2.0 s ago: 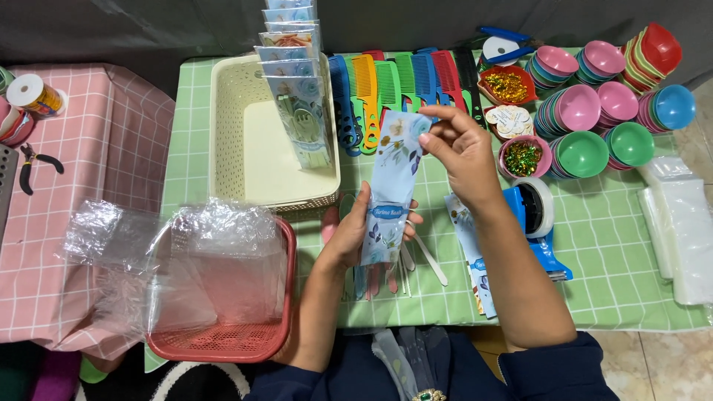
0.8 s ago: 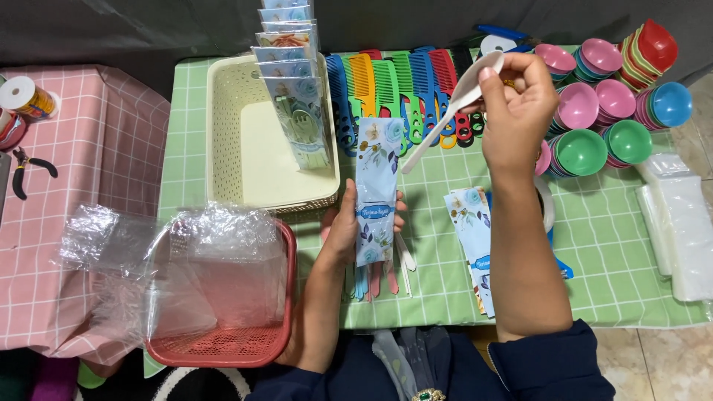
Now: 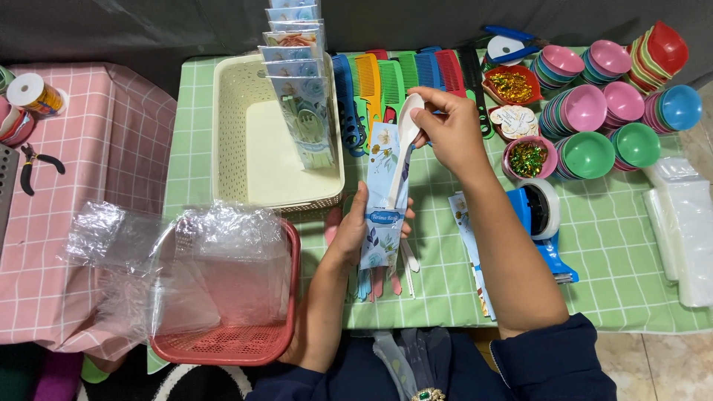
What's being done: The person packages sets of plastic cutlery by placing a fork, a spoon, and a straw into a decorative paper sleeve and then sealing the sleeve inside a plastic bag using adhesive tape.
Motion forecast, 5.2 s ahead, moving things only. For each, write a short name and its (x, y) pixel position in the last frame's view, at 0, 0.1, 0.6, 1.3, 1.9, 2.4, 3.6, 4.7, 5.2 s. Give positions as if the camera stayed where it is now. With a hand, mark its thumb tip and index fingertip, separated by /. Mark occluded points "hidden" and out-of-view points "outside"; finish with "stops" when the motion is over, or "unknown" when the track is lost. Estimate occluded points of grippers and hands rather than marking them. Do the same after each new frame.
blue floral paper sleeve: (385, 197) (385, 197) (391, 178) (395, 173) (393, 176) (379, 186) (362, 191) (381, 198) (380, 197)
white plastic spoon: (402, 156) (399, 159) (411, 139) (413, 137) (405, 155) (390, 191) (373, 200) (390, 205) (389, 206)
white plastic fork: (409, 254) (409, 254) (409, 254) (409, 254) (409, 254) (409, 254) (403, 234) (388, 157) (383, 180)
left hand: (358, 179)/(406, 202) (357, 180)/(406, 202) (385, 222)/(399, 194) (388, 221)/(399, 192) (370, 188)/(400, 195) (342, 178)/(396, 187) (333, 179)/(384, 190) (362, 187)/(398, 190) (358, 177)/(398, 198)
right hand: (417, 113)/(410, 90) (411, 117)/(406, 95) (427, 101)/(421, 78) (430, 99)/(423, 75) (420, 111)/(411, 93) (392, 144)/(382, 129) (394, 188)/(391, 187) (400, 106)/(399, 101) (390, 131)/(384, 120)

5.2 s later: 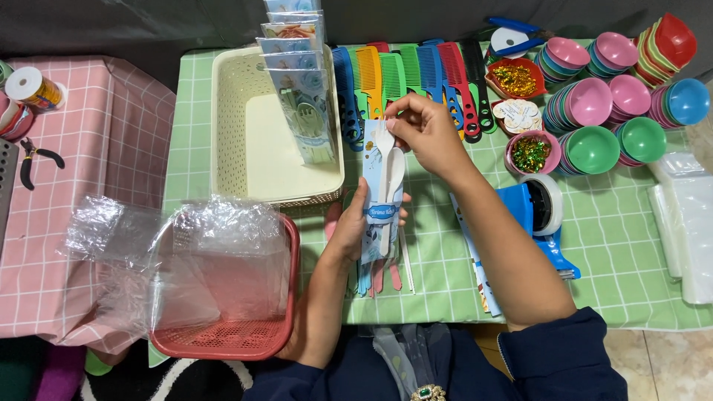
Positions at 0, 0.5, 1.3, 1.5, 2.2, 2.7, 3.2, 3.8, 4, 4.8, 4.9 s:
blue floral paper sleeve: (381, 192) (374, 191) (367, 188) (366, 187) (367, 188) (372, 190) (373, 190) stops
white plastic spoon: (390, 200) (383, 200) (376, 200) (375, 199) (377, 199) (381, 200) stops
white plastic fork: (383, 174) (375, 200) (368, 202) (367, 201) (369, 201) (373, 202) stops
pair of white straw-like chopsticks: (404, 251) (404, 251) (404, 251) (404, 251) (421, 207) hidden hidden hidden hidden hidden hidden
left hand: (359, 171)/(400, 193) (349, 174)/(392, 190) (339, 174)/(386, 188) (338, 173)/(385, 186) (340, 174)/(385, 185) (344, 176)/(388, 186) (347, 175)/(390, 187) stops
right hand: (391, 124)/(385, 113) (381, 154)/(375, 150) (395, 140)/(391, 136) (401, 176)/(403, 182) (401, 166)/(407, 161) (432, 134)/(435, 116) (430, 141)/(433, 125) (433, 133)/(440, 113) (431, 133)/(437, 113) (433, 143)/(435, 122) (436, 143)/(438, 123)

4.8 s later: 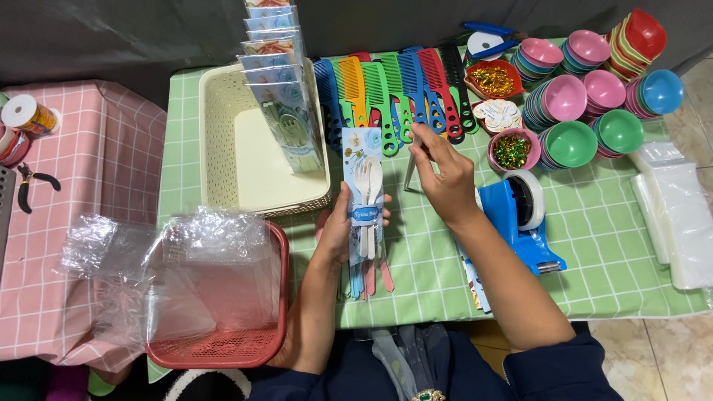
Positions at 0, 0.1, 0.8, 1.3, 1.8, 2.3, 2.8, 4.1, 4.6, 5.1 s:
blue floral paper sleeve: (363, 196) (364, 196) (377, 200) (378, 204) (377, 203) (374, 203) (375, 205) (415, 159) (417, 152) (413, 157)
white plastic spoon: (373, 205) (373, 205) (385, 209) (385, 214) (384, 214) (382, 213) (383, 215) hidden hidden hidden
white plastic fork: (364, 207) (364, 207) (377, 211) (378, 216) (377, 216) (375, 218) (376, 220) hidden hidden hidden
pair of white straw-like chopsticks: (411, 163) (411, 163) (401, 124) (382, 147) (376, 161) (366, 190) (367, 203) (410, 165) (409, 157) (410, 164)
left hand: (338, 181)/(380, 191) (339, 181)/(380, 191) (354, 187)/(391, 189) (357, 186)/(392, 187) (355, 176)/(395, 198) (352, 176)/(391, 198) (349, 178)/(392, 193) (417, 196)/(418, 163) (389, 175)/(403, 158) (409, 195)/(407, 174)
right hand: (414, 145)/(414, 125) (417, 145)/(416, 125) (417, 93)/(431, 56) (385, 109)/(382, 80) (377, 119)/(375, 94) (366, 151)/(361, 136) (386, 143)/(375, 133) (439, 128)/(444, 121) (442, 126)/(447, 121) (435, 123)/(440, 122)

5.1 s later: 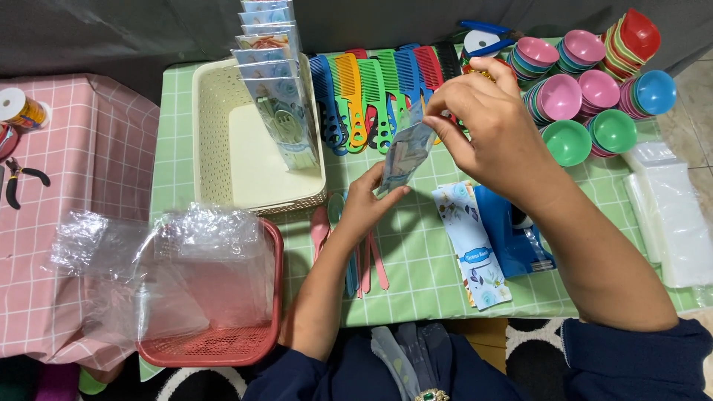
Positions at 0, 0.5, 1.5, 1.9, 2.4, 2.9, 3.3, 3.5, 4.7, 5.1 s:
blue floral paper sleeve: (408, 154) (414, 162) (421, 184) (423, 185) (419, 184) (423, 179) (414, 168) stops
white plastic spoon: hidden hidden (426, 194) (426, 194) (423, 194) (428, 192) (423, 184) stops
pair of white straw-like chopsticks: (402, 159) (404, 166) (412, 187) (413, 187) (410, 188) (412, 186) (406, 179) stops
clear plastic bag: (410, 147) (416, 155) (423, 178) (424, 179) (420, 178) (423, 172) (413, 157) stops
left hand: (404, 192)/(402, 171) (408, 191)/(408, 170) (412, 174)/(411, 163) (416, 177)/(415, 161) (413, 161)/(416, 159) (406, 145)/(412, 146) (395, 124)/(398, 124) (391, 120)/(391, 118) (399, 120)/(400, 117) (404, 122)/(406, 119)
right hand: (428, 118)/(434, 117) (437, 137)/(438, 129) (444, 165)/(443, 169) (434, 166)/(437, 161) (426, 163)/(428, 151) (444, 154)/(446, 138) (431, 191)/(429, 189) (422, 202)/(424, 192) (410, 235)/(412, 222) (412, 227)/(416, 209)

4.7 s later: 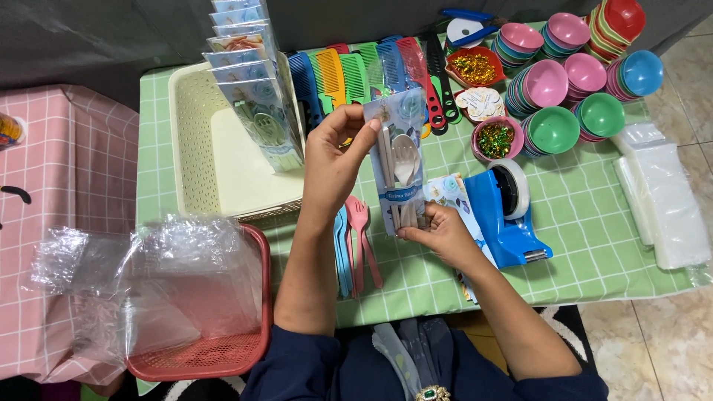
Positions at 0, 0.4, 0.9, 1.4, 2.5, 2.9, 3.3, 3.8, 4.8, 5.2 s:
blue floral paper sleeve: (399, 165) (401, 165) (417, 169) (416, 154) (409, 165) (404, 158) (409, 161) (411, 163) (404, 190) (395, 153)
white plastic spoon: (407, 180) (407, 181) (420, 181) (419, 170) (411, 176) hidden hidden hidden hidden hidden
white plastic fork: (402, 187) (402, 185) (414, 185) (413, 174) (407, 180) hidden hidden hidden hidden hidden
pair of white straw-like chopsticks: (390, 175) (391, 174) (405, 176) (404, 164) (397, 171) hidden hidden hidden hidden hidden
clear plastic bag: (398, 154) (402, 154) (419, 158) (419, 144) (411, 156) (406, 151) (410, 155) (411, 161) (404, 190) (395, 153)
left hand: (379, 121)/(381, 117) (385, 123)/(387, 120) (396, 130)/(405, 122) (395, 135)/(398, 128) (392, 130)/(398, 126) (397, 128)/(402, 124) (392, 126)/(384, 125) (392, 147)/(401, 136) (374, 211)/(399, 196) (397, 221)/(388, 174)
right hand: (400, 235)/(402, 221) (402, 227)/(405, 208) (451, 123)/(453, 118) (434, 151)/(438, 128) (439, 121)/(438, 118) (439, 120)/(436, 123) (448, 118)/(461, 114) (436, 147)/(440, 132) (430, 237)/(424, 241) (471, 231)/(475, 219)

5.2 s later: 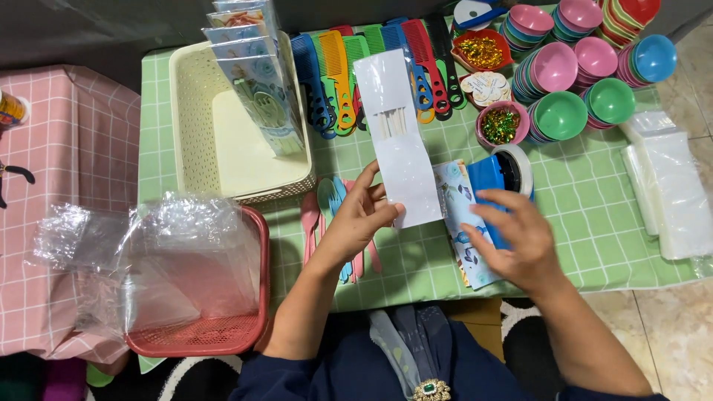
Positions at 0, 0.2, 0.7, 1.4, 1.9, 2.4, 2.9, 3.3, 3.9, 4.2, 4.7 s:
blue floral paper sleeve: (398, 139) (395, 132) (401, 133) (400, 132) (398, 133) (386, 129) (384, 127) (395, 132) (431, 170) (460, 150) (449, 147)
clear plastic bag: (398, 139) (395, 132) (401, 133) (400, 132) (398, 133) (386, 129) (384, 127) (395, 132) (431, 170) (460, 150) (449, 147)
piece of clear adhesive tape: hidden hidden hidden (544, 253) (511, 289) (414, 192) (405, 188) (408, 189) hidden hidden hidden
left hand: (399, 208)/(391, 161) (400, 204)/(392, 155) (404, 203)/(395, 155) (403, 203)/(395, 155) (402, 203)/(393, 155) (400, 199)/(385, 152) (397, 198)/(383, 151) (401, 204)/(390, 155) (404, 197)/(406, 164) (388, 206)/(383, 184) (368, 211)/(373, 196)
right hand: (473, 218)/(477, 206) (548, 221)/(547, 214) (542, 237)/(537, 238) (550, 258)/(547, 256) (510, 289)/(508, 289) (415, 192)/(416, 187) (405, 184)/(410, 180) (406, 183)/(431, 148) (462, 187)/(459, 186) (523, 120)/(530, 113) (527, 103)/(519, 105)

